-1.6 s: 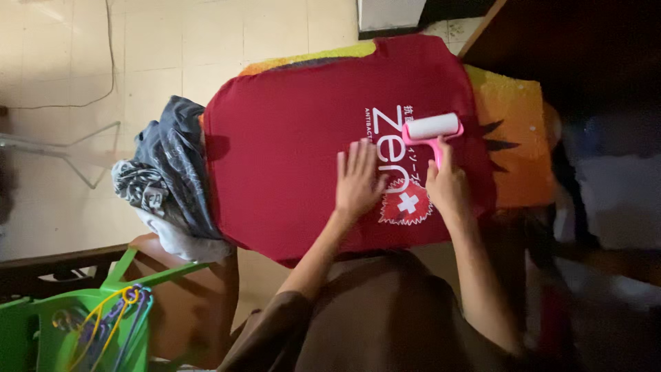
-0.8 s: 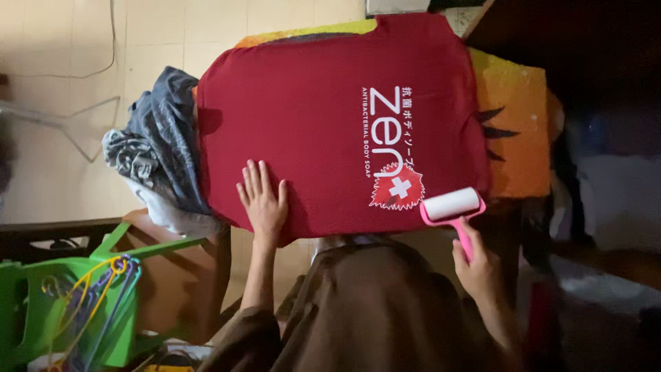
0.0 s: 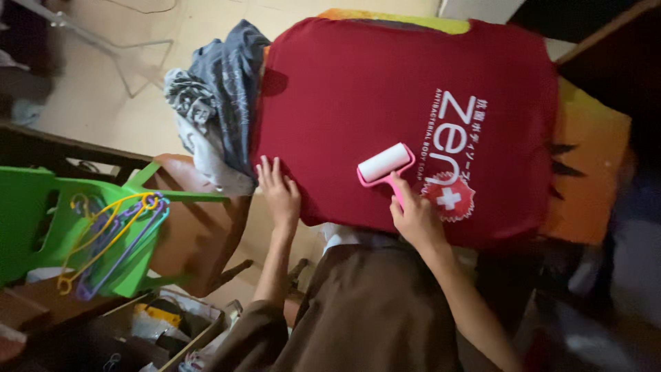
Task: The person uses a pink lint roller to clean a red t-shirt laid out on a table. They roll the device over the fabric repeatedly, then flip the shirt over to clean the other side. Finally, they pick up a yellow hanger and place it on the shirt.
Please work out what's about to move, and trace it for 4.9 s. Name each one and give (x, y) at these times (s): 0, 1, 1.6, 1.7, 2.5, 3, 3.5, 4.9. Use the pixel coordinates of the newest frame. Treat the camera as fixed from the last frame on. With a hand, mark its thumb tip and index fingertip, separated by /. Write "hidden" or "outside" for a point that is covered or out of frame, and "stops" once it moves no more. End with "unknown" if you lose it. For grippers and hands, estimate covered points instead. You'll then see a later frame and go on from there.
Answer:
pink lint roller: (387, 168) (374, 180) (370, 111) (371, 121) (435, 110) (475, 185) (491, 130) (339, 57)
left hand: (288, 179)/(276, 159) (278, 123)/(259, 97) (287, 129)/(273, 105) (291, 126)/(271, 104) (380, 184)/(382, 153) (393, 134)/(383, 100) (396, 162)/(401, 132) (281, 20)/(269, 12)
right hand: (394, 200)/(395, 174) (372, 212)/(383, 188) (367, 141)/(380, 115) (369, 153)/(380, 130) (424, 143)/(442, 120) (456, 211)/(476, 194) (473, 159)/(494, 142) (335, 90)/(348, 63)

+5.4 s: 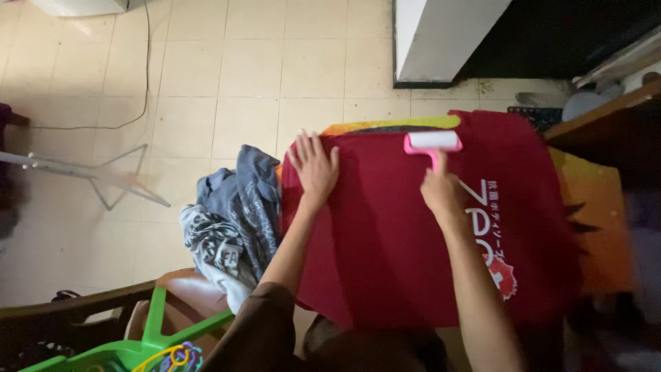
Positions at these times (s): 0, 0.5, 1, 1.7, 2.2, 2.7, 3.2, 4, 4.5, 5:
pink lint roller: (433, 145) (484, 159) (513, 126) (490, 237) (355, 201) (382, 223) (407, 170) (435, 204) (443, 199) (500, 189)
left hand: (336, 150)/(312, 132) (392, 161)/(384, 134) (450, 161)/(436, 131) (380, 234)/(363, 209) (321, 227)/(307, 202) (343, 221)/(333, 188) (331, 202)/(320, 174) (390, 208)/(394, 182) (354, 189)/(333, 170) (465, 230)/(459, 202)
right hand: (429, 170)/(438, 152) (484, 187)/(492, 164) (508, 152)/(521, 131) (494, 268)/(498, 243) (365, 228)/(362, 200) (383, 253)/(391, 231) (404, 199)/(415, 176) (438, 236)/(448, 210) (445, 232)/(455, 206) (496, 221)/(511, 198)

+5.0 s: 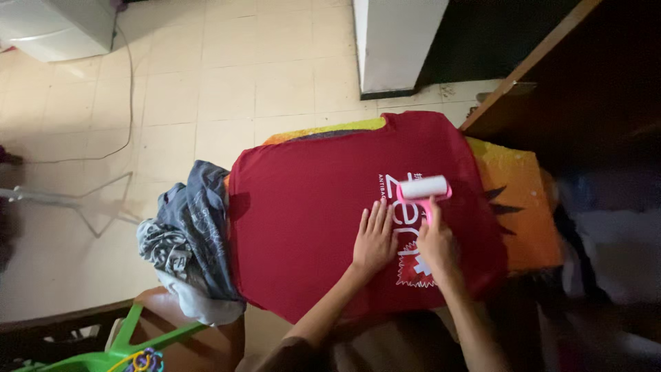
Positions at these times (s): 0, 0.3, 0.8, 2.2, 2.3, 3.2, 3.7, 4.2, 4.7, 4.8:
pink lint roller: (424, 191) (422, 161) (465, 203) (312, 214) (313, 215) (306, 218) (278, 247) (276, 235) (349, 233) (346, 212)
left hand: (394, 232)/(387, 206) (399, 241)/(392, 213) (305, 202)/(285, 186) (264, 249)/(246, 229) (249, 246)/(229, 227) (258, 263)/(238, 244) (243, 275)/(234, 249) (240, 276)/(236, 248) (289, 252)/(282, 225) (276, 250)/(264, 225)
right hand: (423, 221)/(435, 199) (422, 187)/(432, 164) (459, 232)/(475, 209) (316, 243)/(323, 217) (314, 243)/(321, 216) (311, 245)/(317, 217) (284, 271)/(283, 246) (289, 261)/(285, 233) (350, 263)/(359, 237) (349, 244)/(359, 218)

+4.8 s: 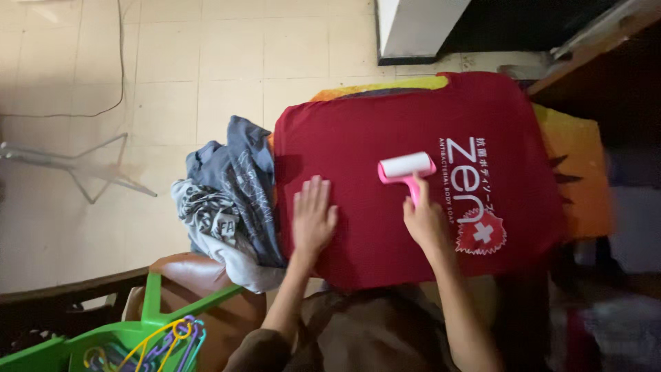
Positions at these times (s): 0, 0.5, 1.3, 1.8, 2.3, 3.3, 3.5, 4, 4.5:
pink lint roller: (407, 169) (436, 211) (476, 155) (508, 186) (509, 176) (329, 191) (338, 200) (409, 251) (427, 243)
left hand: (334, 206)/(323, 180) (344, 192)/(322, 170) (326, 206)/(302, 189) (358, 198)/(333, 182) (384, 235)/(375, 210) (311, 266)/(302, 231) (307, 267)/(304, 233) (339, 250)/(323, 222) (328, 233)/(313, 212)
right hand: (410, 201)/(420, 176) (436, 242)/(449, 219) (475, 184)/(486, 161) (504, 213)/(519, 189) (502, 205)/(514, 186) (334, 218)/(334, 190) (346, 228)/(345, 202) (412, 286)/(420, 263) (428, 276)/(437, 252)

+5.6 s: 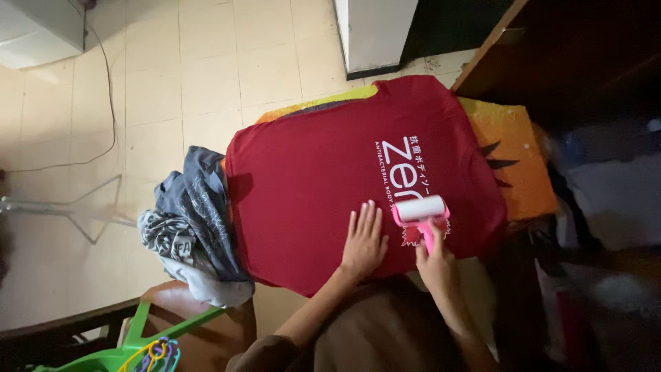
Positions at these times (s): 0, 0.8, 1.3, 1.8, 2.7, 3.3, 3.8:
pink lint roller: (421, 214) (433, 194) (468, 203) (457, 150) (482, 160) (408, 233) (300, 239)
left hand: (386, 235)/(375, 208) (398, 235)/(386, 205) (410, 235)/(395, 208) (423, 255)/(411, 217) (290, 266)/(263, 259) (276, 276)/(282, 280) (281, 280)/(288, 285)
right hand: (420, 240)/(430, 219) (435, 225)/(444, 197) (467, 231)/(479, 207) (456, 175)/(467, 150) (479, 185)/(493, 164) (422, 262)/(422, 238) (314, 266)/(308, 241)

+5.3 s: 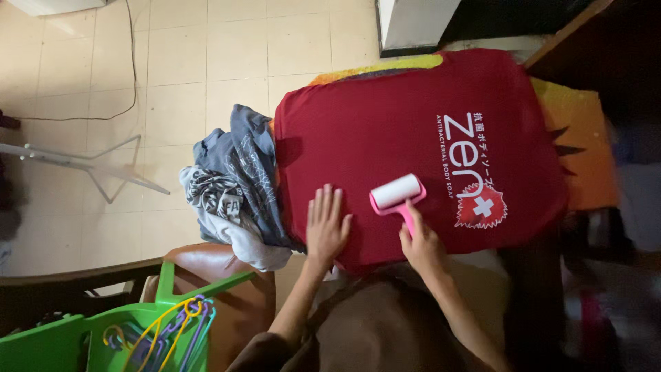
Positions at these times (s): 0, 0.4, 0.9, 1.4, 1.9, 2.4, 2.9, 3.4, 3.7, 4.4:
pink lint roller: (399, 196) (462, 214) (458, 185) (534, 203) (541, 146) (515, 223) (402, 225) (332, 157) (333, 170) (359, 145)
left hand: (348, 214)/(334, 188) (327, 212)/(310, 192) (400, 209)/(392, 182) (404, 206)/(393, 180) (404, 208)/(393, 182) (403, 205)/(393, 179) (353, 218)/(348, 199) (337, 231)/(333, 209) (308, 202)/(303, 181) (320, 200)/(306, 175)
right hand: (405, 228)/(412, 204) (459, 244)/(472, 224) (457, 214)/(470, 191) (525, 231)/(548, 210) (533, 173)/(554, 152) (518, 252)/(528, 225) (418, 251)/(410, 222) (340, 182)/(341, 156) (341, 198)/(344, 171) (362, 174)/(371, 147)

